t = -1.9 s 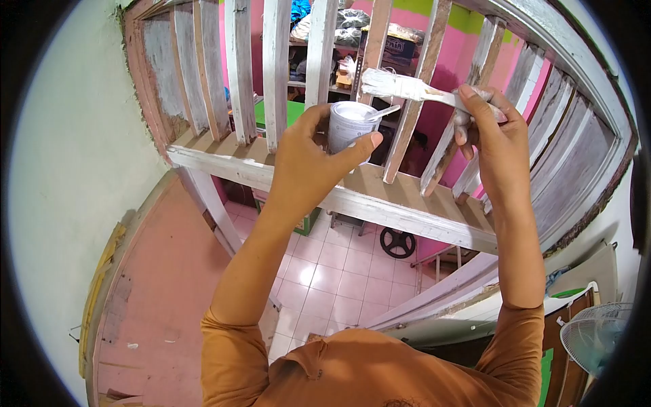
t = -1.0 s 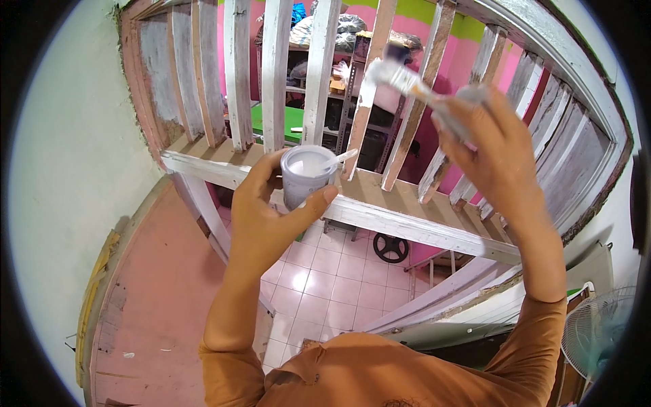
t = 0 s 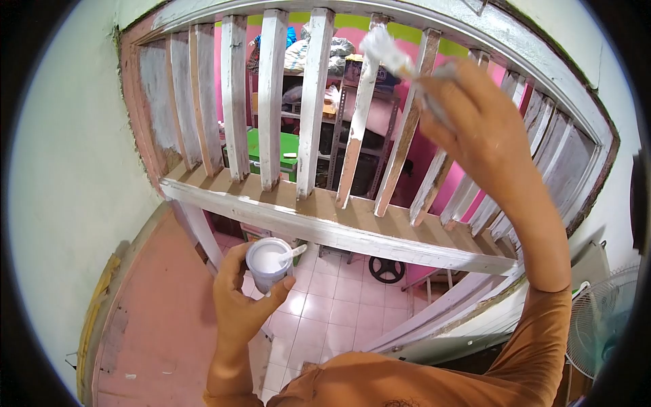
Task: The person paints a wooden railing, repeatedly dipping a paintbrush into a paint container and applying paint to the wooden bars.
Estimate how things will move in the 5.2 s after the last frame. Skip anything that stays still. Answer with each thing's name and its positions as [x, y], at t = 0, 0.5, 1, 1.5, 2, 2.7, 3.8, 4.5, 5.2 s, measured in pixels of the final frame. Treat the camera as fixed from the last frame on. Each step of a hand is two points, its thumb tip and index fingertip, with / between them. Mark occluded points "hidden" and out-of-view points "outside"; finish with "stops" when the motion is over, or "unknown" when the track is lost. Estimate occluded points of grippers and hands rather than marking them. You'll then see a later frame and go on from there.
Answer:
white paintbrush: [409, 71] [416, 39] [376, 173] [378, 162] [369, 201] [363, 207] [365, 206] [419, 99] [425, 116]
small paint container with plastic spoon: [270, 263] [274, 268] [273, 276] [278, 279] [280, 280] [284, 286] [292, 287] [309, 295] [307, 298]
left hand: [289, 279]/[263, 248] [294, 285]/[267, 255] [294, 291]/[266, 264] [296, 294]/[271, 267] [296, 294]/[271, 269] [299, 301]/[275, 273] [309, 302]/[287, 274] [326, 310]/[302, 283] [323, 314]/[300, 285]
right hand: [436, 99]/[427, 76] [437, 69]/[433, 43] [403, 214]/[389, 197] [402, 218]/[392, 196] [387, 218]/[385, 199] [387, 217]/[385, 207] [389, 228]/[384, 206] [426, 112]/[437, 98] [437, 117]/[440, 122]

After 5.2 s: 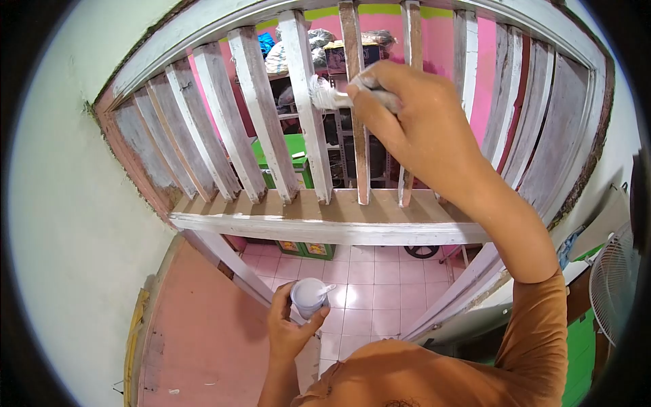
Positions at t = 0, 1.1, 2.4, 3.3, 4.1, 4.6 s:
white paintbrush: [348, 99] [345, 119] [358, 165] [289, 162] [281, 125] [264, 45]
left hand: [327, 310]/[301, 285] [329, 309]/[303, 282] [329, 307]/[306, 281] [313, 308]/[291, 284] stops
right hand: [357, 96]/[371, 98] [352, 119]/[362, 114] [367, 167]/[369, 158] [292, 161]/[297, 153] [287, 128]/[297, 125] [270, 55]/[286, 55]

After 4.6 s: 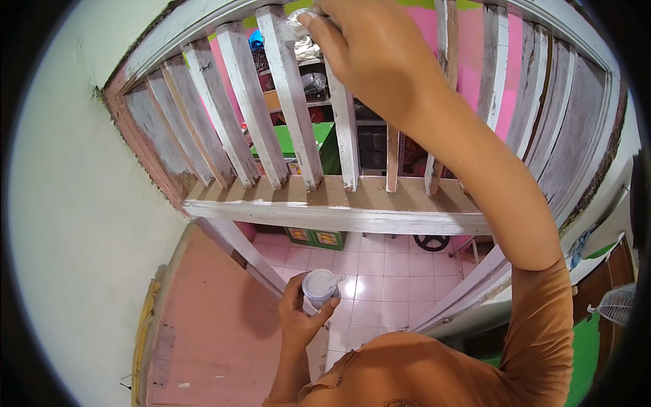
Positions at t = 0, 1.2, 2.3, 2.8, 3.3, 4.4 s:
white paintbrush: [303, 20] [308, 28] [382, 224] [382, 252] [396, 242] [444, 109]
small paint container with plastic spoon: [320, 288] [321, 283] [340, 273] [354, 268] [360, 263] [376, 172]
left hand: [337, 301]/[315, 277] [339, 294]/[316, 271] [353, 286]/[330, 261] [368, 283]/[349, 252] [372, 282]/[352, 246] [393, 187]/[364, 152]
right hand: [311, 31]/[326, 32] [310, 42]/[327, 38] [404, 207]/[406, 208] [393, 238]/[397, 240] [412, 227]/[415, 232] [477, 106]/[473, 106]

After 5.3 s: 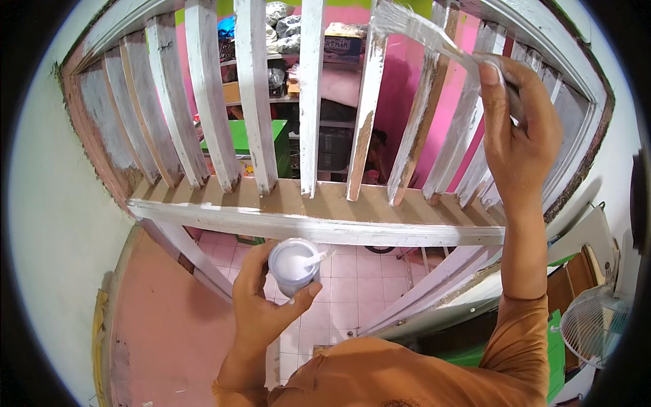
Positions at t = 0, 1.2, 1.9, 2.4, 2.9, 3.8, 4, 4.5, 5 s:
white paintbrush: [450, 49] [451, 42] [409, 153] [390, 195] [397, 171] [386, 204] [383, 206] [390, 194] [477, 79]
small paint container with plastic spoon: [295, 267] [297, 283] [295, 286] [299, 288] [296, 290] [301, 289] [300, 288] [302, 287] [311, 288]
left hand: [317, 288]/[284, 247] [317, 299]/[286, 266] [314, 303]/[284, 272] [319, 305]/[288, 272] [317, 307]/[286, 274] [321, 306]/[291, 273] [321, 306]/[290, 273] [321, 304]/[293, 272] [329, 305]/[302, 272]
right hand: [475, 72]/[481, 65] [483, 49]/[485, 45] [433, 180]/[436, 161] [415, 214]/[413, 192] [421, 210]/[418, 190] [416, 233]/[404, 211] [418, 233]/[405, 212] [422, 228]/[409, 206] [496, 106]/[497, 90]

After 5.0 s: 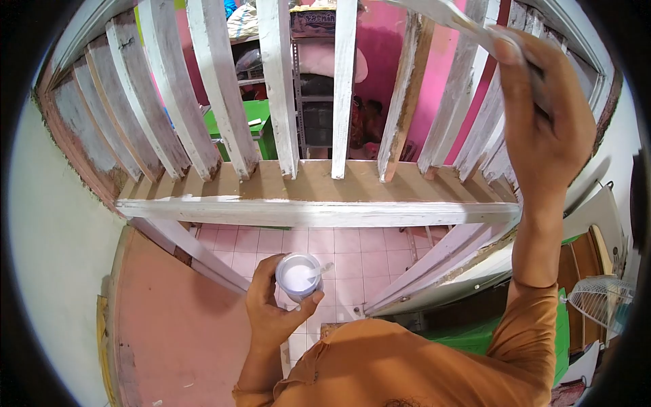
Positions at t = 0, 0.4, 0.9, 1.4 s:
white paintbrush: [470, 28] [459, 202] [432, 256] [437, 246]
small paint container with plastic spoon: [299, 277] [334, 275] [372, 271] [379, 270]
left hand: [319, 294]/[288, 260] [351, 294]/[328, 258] [383, 291]/[367, 251] [393, 293]/[373, 247]
right hand: [498, 62]/[497, 43] [504, 200]/[503, 192] [461, 254]/[459, 238] [465, 242]/[466, 232]

